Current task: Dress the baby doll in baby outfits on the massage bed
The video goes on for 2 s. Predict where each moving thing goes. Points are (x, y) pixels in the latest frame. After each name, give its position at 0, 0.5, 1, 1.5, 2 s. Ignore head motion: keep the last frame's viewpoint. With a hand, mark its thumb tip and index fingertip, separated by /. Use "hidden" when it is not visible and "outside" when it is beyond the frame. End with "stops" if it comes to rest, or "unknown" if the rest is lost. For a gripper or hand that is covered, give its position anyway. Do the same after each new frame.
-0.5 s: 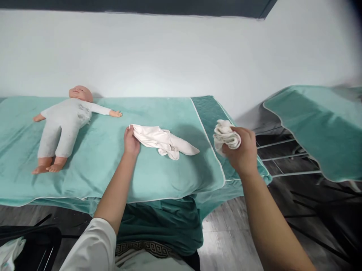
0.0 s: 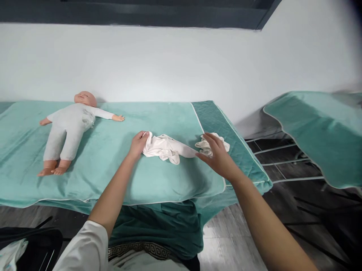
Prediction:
white printed baby shirt: (166, 148) (143, 145) (150, 132) (149, 154) (148, 147)
crumpled white baby pants: (213, 145) (205, 150) stops
left hand: (150, 131)/(150, 137) (136, 115)/(136, 114) (100, 120)/(100, 117) (132, 141)/(135, 134) (129, 138)/(131, 127)
right hand: (197, 153)/(201, 135) (156, 113)/(159, 114) (194, 118)/(186, 115) (157, 145)/(154, 136) (157, 138)/(161, 127)

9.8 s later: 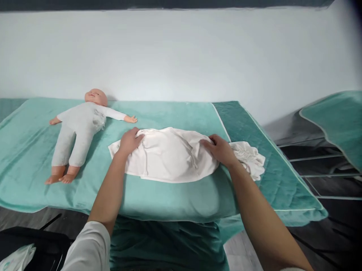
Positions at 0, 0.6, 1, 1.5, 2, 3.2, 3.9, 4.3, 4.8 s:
baby doll: (81, 124) (81, 124) (81, 124) (81, 124) (81, 124) (142, 131) (171, 145) (172, 143) (178, 145)
white printed baby shirt: (170, 154) (166, 144) (170, 150) (171, 154) (163, 155) (172, 153) (142, 152) (146, 153) (150, 151)
left hand: (142, 135)/(140, 134) (150, 138)/(150, 136) (143, 169)/(139, 172) (141, 167)/(139, 171) (110, 157)/(114, 160) (131, 134)/(132, 128) (157, 143)/(155, 141) (146, 141)/(148, 135) (133, 132)/(133, 131)
right hand: (201, 140)/(206, 144) (184, 148)/(183, 148) (182, 165)/(188, 170) (185, 166)/(190, 168) (183, 167)/(188, 173) (155, 102)/(163, 98) (151, 122)/(150, 113) (139, 129)/(141, 125) (143, 129)/(149, 127)

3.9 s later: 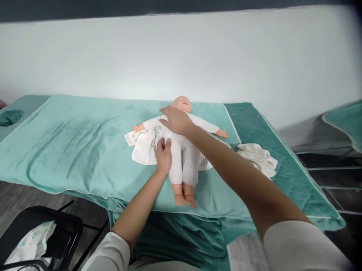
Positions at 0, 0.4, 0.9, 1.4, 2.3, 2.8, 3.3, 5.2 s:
baby doll: (182, 142) (182, 140) (189, 142) (191, 141) (187, 136) (181, 139) (183, 139) (167, 144)
white printed baby shirt: (154, 147) (157, 148) (161, 147) (161, 145) (163, 144) (164, 133) (176, 129) (198, 146)
left hand: (168, 139)/(166, 138) (157, 137)/(159, 132) (145, 128)/(145, 127) (151, 127)/(152, 127) (162, 112)/(161, 116) (159, 131)/(157, 129) (179, 140)/(176, 147) (184, 123)/(191, 121)
right hand: (163, 119)/(162, 111) (151, 126)/(153, 122) (156, 125)/(160, 125) (156, 124)/(159, 122) (196, 125)/(195, 118) (191, 129)/(188, 121) (192, 129)/(188, 121) (210, 129)/(210, 129)

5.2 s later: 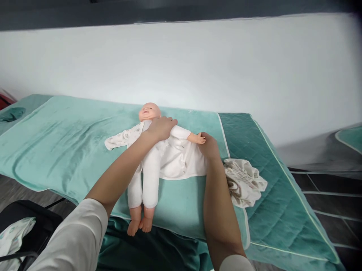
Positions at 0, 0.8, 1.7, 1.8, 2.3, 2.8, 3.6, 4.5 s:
baby doll: (148, 152) (149, 152) (153, 154) (153, 154) (153, 154) (153, 154) (157, 144) (159, 139)
white printed baby shirt: (180, 157) (185, 154) (152, 148) (150, 149) (149, 148) (151, 147) (157, 139) (160, 134)
left hand: (166, 132)/(173, 131) (165, 131)/(170, 128) (144, 129)/(146, 128) (137, 135)/(140, 133) (114, 147)/(114, 136) (104, 145)/(106, 135) (144, 135)/(146, 131) (126, 126)/(129, 125)
right hand: (196, 139)/(196, 140) (212, 127)/(212, 133) (170, 148)/(166, 139) (165, 149)/(162, 141) (179, 144)/(178, 142) (183, 141)/(182, 146) (173, 145)/(175, 137) (187, 134)/(186, 133)

